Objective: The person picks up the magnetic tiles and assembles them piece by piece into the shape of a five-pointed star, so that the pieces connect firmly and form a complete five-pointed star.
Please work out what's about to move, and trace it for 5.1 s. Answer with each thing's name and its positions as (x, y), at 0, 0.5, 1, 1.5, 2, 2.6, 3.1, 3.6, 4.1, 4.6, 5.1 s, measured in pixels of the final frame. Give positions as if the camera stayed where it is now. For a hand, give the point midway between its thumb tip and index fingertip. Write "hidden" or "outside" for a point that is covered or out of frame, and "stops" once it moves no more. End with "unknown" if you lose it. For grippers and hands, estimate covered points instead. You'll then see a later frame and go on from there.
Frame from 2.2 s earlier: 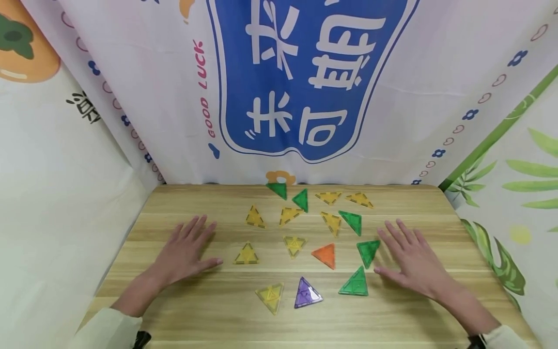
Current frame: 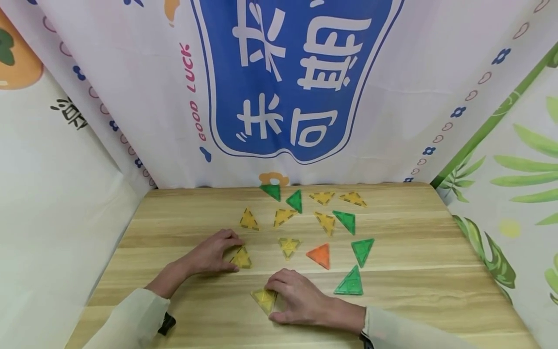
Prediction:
yellow equilateral triangle tile: (265, 300) (263, 304) (261, 305) (260, 297) (260, 269) (255, 261) stops
purple triangle tile: (302, 297) (302, 297) (302, 297) (302, 297) (302, 297) (302, 297) (302, 297) (302, 297) (301, 297) (301, 296) (288, 283)
right hand: (260, 301) (253, 305) (248, 307) (249, 297) (249, 268) (245, 262) (247, 262) (271, 278) (292, 293) (293, 292) (280, 280)

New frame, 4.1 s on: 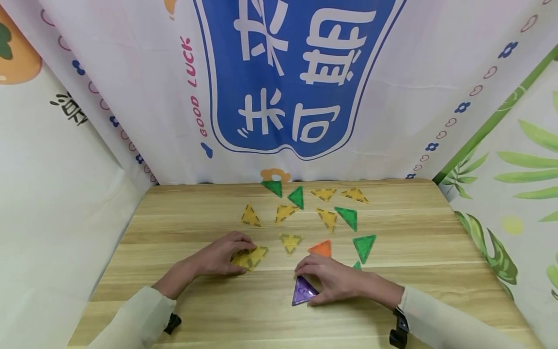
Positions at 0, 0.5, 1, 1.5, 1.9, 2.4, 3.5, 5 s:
yellow equilateral triangle tile: (244, 261) (244, 260) (243, 261) (243, 262) (243, 263) (244, 261) (248, 261) (267, 278)
purple triangle tile: (303, 293) (304, 292) (291, 279) (276, 269) (271, 263) (270, 261) (271, 259) (275, 247)
left hand: (244, 259) (244, 259) (243, 260) (244, 261) (244, 261) (249, 260) (257, 260) (261, 257)
right hand: (293, 288) (295, 288) (282, 276) (268, 266) (262, 261) (270, 254) (281, 247) (278, 250)

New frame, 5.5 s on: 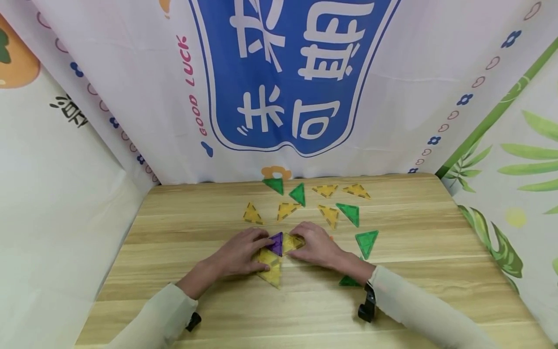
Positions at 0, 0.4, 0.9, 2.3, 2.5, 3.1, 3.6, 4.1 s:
yellow equilateral triangle tile: (272, 275) (273, 275) (274, 276) (269, 275) (270, 275) (269, 275) (270, 276) (248, 277)
yellow equilateral triangle tile: (268, 259) (268, 259) (268, 259) (263, 259) (263, 259) (263, 260) (263, 260) (242, 261)
purple triangle tile: (276, 243) (277, 243) (277, 244) (271, 243) (270, 243) (270, 243) (270, 243) (252, 244)
yellow equilateral triangle tile: (291, 242) (291, 242) (291, 244) (284, 242) (284, 242) (284, 242) (282, 241) (264, 242)
orange triangle tile: (327, 244) (327, 244) (325, 251) (304, 263) (297, 268) (285, 271) (283, 272) (263, 273)
left hand: (265, 253) (266, 256) (264, 257) (260, 256) (260, 256) (260, 257) (259, 256) (240, 256)
right hand: (282, 244) (299, 246) (319, 252) (296, 264) (288, 270) (275, 274) (279, 256) (261, 259)

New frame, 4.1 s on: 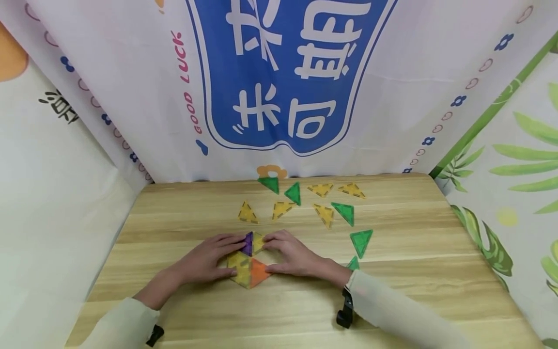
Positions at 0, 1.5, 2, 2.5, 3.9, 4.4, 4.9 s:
yellow equilateral triangle tile: (243, 276) (165, 279) (165, 279) (160, 277) stops
yellow equilateral triangle tile: (237, 261) (162, 263) (163, 261) hidden (157, 260) stops
purple triangle tile: (248, 243) (173, 245) stops
yellow equilateral triangle tile: (259, 241) (185, 243) stops
orange triangle tile: (258, 272) (181, 273) stops
left hand: (235, 256) (162, 258) (167, 257) (193, 242) (243, 216) (244, 218) (245, 221)
right hand: (256, 259) (184, 258) (193, 253) (244, 224) (277, 209) (278, 209) (275, 220)

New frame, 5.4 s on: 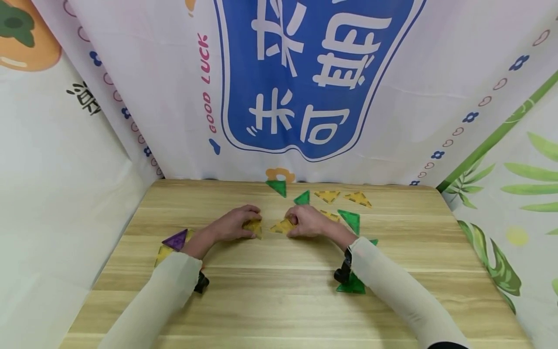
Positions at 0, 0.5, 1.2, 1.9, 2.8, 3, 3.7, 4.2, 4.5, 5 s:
yellow right triangle tile: (282, 227) (282, 229) (269, 226) (258, 223) stops
green right triangle tile: (278, 186) (278, 186) (278, 186) (278, 186) (281, 187) (281, 187) (275, 198) (272, 204) stops
left hand: (252, 227) (252, 226) (253, 225) (245, 222) (272, 196) (273, 197) (267, 204) (264, 204) (263, 207) (269, 206)
right hand: (278, 227) (279, 225) (267, 223) (265, 224) (296, 202) (296, 202) (291, 207) (289, 205) (292, 203) (293, 201)

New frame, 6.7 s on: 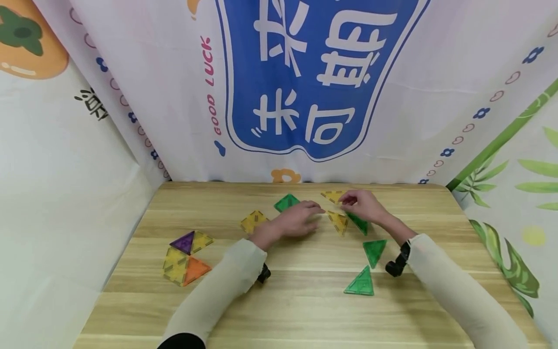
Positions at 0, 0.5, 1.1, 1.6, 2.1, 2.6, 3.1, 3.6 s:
yellow right triangle tile: (338, 221) (339, 223) (338, 226) (337, 229) (336, 232) (333, 234) (331, 232) (338, 226)
left hand: (314, 218) (331, 221) (329, 223) (329, 226) (327, 229) (325, 235) (322, 231) (329, 227)
right hand: (332, 205) (349, 215) (348, 218) stops

